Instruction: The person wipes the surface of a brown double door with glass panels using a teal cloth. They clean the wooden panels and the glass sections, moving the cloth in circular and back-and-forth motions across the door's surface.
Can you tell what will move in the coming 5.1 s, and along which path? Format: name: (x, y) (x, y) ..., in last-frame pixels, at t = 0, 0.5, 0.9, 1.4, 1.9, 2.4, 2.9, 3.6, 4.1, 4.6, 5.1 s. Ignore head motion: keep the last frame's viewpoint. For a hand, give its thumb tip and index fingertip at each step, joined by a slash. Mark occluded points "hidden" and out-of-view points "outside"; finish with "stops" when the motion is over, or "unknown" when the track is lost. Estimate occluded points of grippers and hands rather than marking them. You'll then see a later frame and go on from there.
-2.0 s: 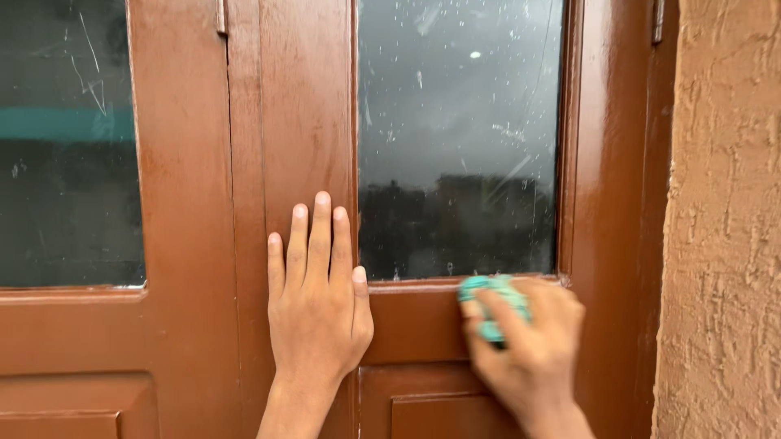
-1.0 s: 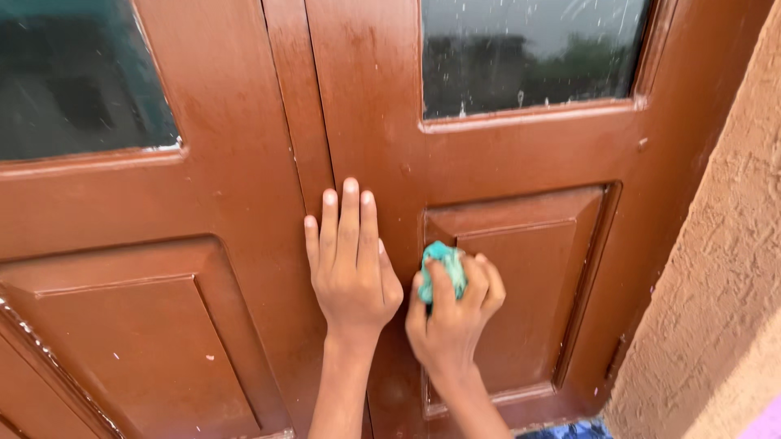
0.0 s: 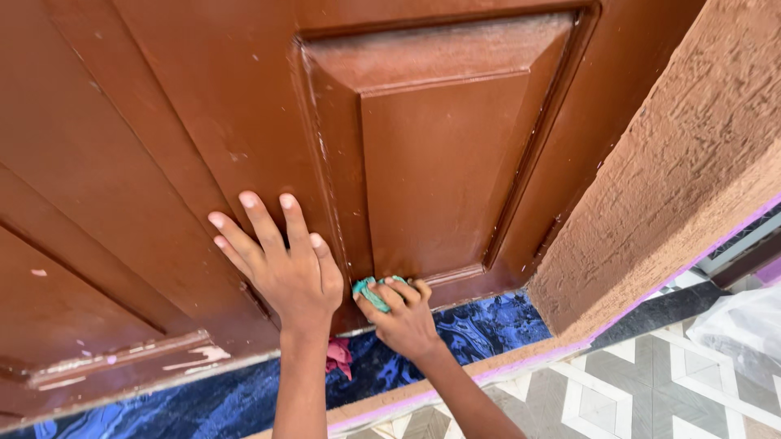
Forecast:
teal cloth: (376, 293) (492, 243) (501, 215) (502, 176) (528, 156) (592, 145) (513, 256) (369, 307) (378, 307) (558, 145) outside
left hand: (310, 235)/(285, 190) (350, 228)/(294, 209) (384, 228)/(321, 207) (379, 215)/(320, 204) (381, 213)/(316, 206) (447, 203)/(383, 203) (427, 239)/(386, 216) (264, 282)/(218, 249) (279, 273)/(216, 254) (317, 191)/(251, 153) outside
right hand: (377, 311)/(355, 302) (493, 241)/(511, 230) (487, 212)/(511, 184) (489, 177)/(517, 145) (517, 164)/(530, 137) (577, 154)/(608, 120) (501, 265)/(523, 244) (349, 318)/(359, 298) (366, 318)/(364, 300) (537, 148)/(571, 121) outside

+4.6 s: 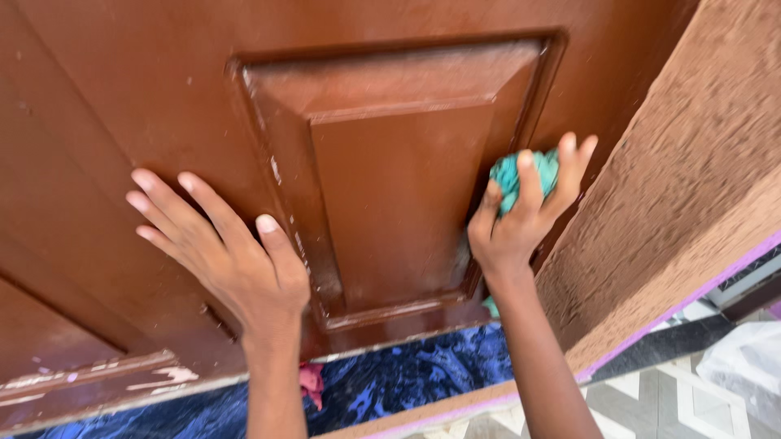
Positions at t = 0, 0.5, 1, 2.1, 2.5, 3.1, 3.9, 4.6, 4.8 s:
teal cloth: (520, 178) outside hidden hidden hidden hidden hidden hidden hidden
left hand: (259, 218)/(183, 178) outside unknown
right hand: (501, 180)/(532, 154) outside unknown

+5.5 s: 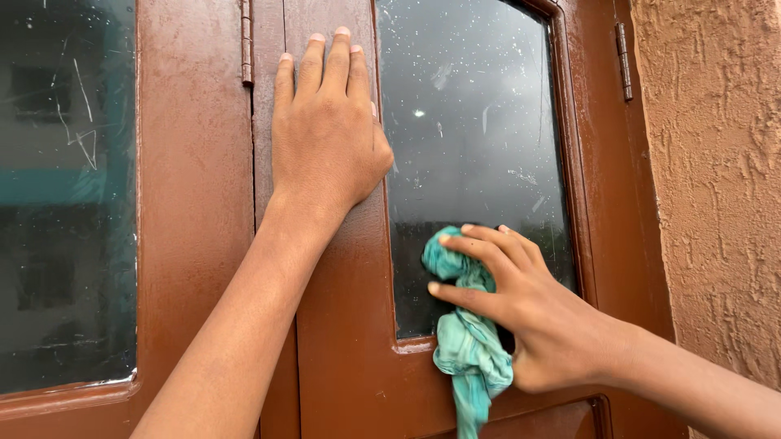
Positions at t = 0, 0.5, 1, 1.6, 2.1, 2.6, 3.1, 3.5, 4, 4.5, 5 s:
teal cloth: (466, 315) (503, 204) (477, 300) (504, 236) (450, 292) (500, 149) (477, 226) (482, 296) (491, 306) (553, 361) outside
left hand: (362, 107)/(351, 47) (361, 106)/(352, 48) (357, 109)/(352, 52) (363, 112)/(352, 53) (364, 109)/(352, 51) (366, 114)/(355, 52) (363, 124)/(351, 63) (377, 226)/(355, 157) (378, 309)/(347, 246) (355, 403)/(342, 334) (352, 417)/(342, 349)
right hand: (477, 359)/(445, 291) (516, 208)/(517, 165) (475, 333)/(486, 282) (509, 202)/(512, 149) (424, 379)/(396, 318) (496, 130)/(529, 100) (466, 232)/(477, 218) (490, 389)/(481, 300) (479, 311)/(510, 288) (548, 342)/(578, 327) outside/(532, 428)

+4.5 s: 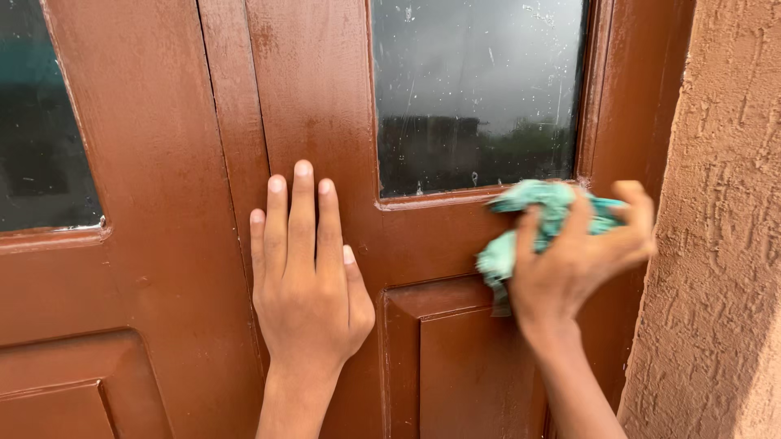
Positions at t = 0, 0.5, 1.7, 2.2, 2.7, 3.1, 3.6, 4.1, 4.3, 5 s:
teal cloth: (537, 219) (487, 292) (415, 405) outside outside (523, 425) (537, 355) (608, 311) (604, 369) (595, 433)
left hand: (337, 247)/(323, 182) (335, 259)/(324, 198) (352, 372)/(338, 326) (360, 408)/(346, 358) outside outside (484, 408)/(435, 375) (506, 382)/(459, 358) (510, 371)/(472, 344) outside/(439, 415)
right hand: (535, 202)/(569, 186) (419, 338)/(506, 275) (417, 414)/(395, 400) outside outside (526, 426)/(528, 413) (528, 362)/(542, 347) (599, 314)/(599, 295) (569, 371)/(576, 339) (585, 428)/(607, 412)

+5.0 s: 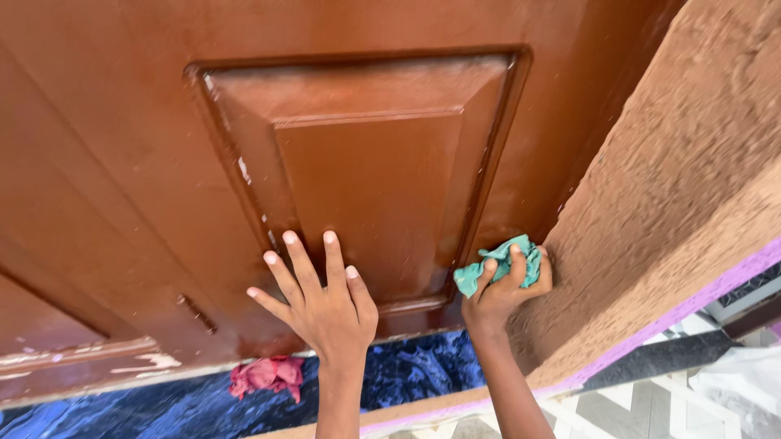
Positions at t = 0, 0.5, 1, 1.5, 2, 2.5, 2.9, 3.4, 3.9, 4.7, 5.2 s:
teal cloth: (500, 265) (433, 330) (436, 322) (355, 265) (244, 84) outside outside hidden hidden hidden hidden
left hand: (349, 271)/(329, 234) (293, 347)/(281, 315) (266, 362)/(257, 331) (242, 315)/(216, 281) (148, 181)/(98, 98) outside unknown
right hand: (493, 259)/(519, 248) (419, 323)/(456, 323) (435, 316)/(470, 319) (339, 267)/(375, 254) (245, 89)/(211, 42) unknown

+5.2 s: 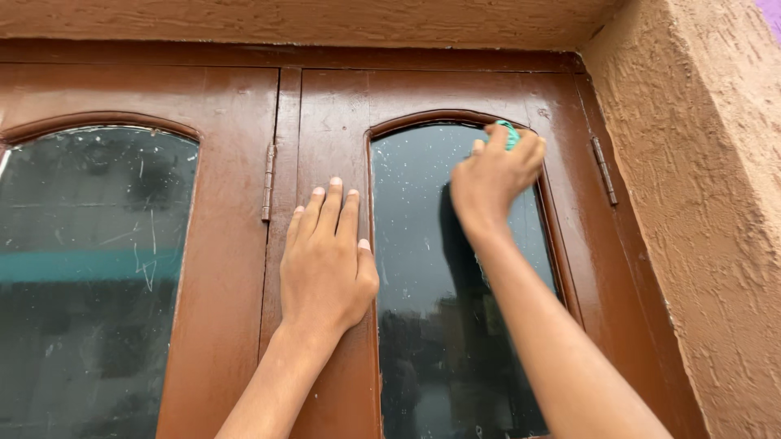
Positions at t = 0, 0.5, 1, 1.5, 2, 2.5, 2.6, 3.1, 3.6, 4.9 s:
teal cloth: (505, 135) (506, 99) (480, 82) (411, 97) (357, 160) (479, 116) (513, 105) (526, 142) (565, 266) outside
left hand: (356, 238)/(347, 190) (367, 229)/(352, 174) (386, 192)/(356, 148) (367, 199)/(338, 151) (331, 241)/(296, 192) (353, 237)/(341, 184) (363, 227)/(341, 177) (379, 272)/(348, 219) (389, 348)/(355, 287) outside
right hand: (476, 145)/(484, 131) (516, 113)/(495, 107) (460, 108)/(472, 82) (406, 127)/(404, 102) (367, 183)/(354, 164) (495, 137)/(477, 115) (519, 128)/(511, 103) (512, 167)/(526, 138) (540, 293)/(564, 259) outside

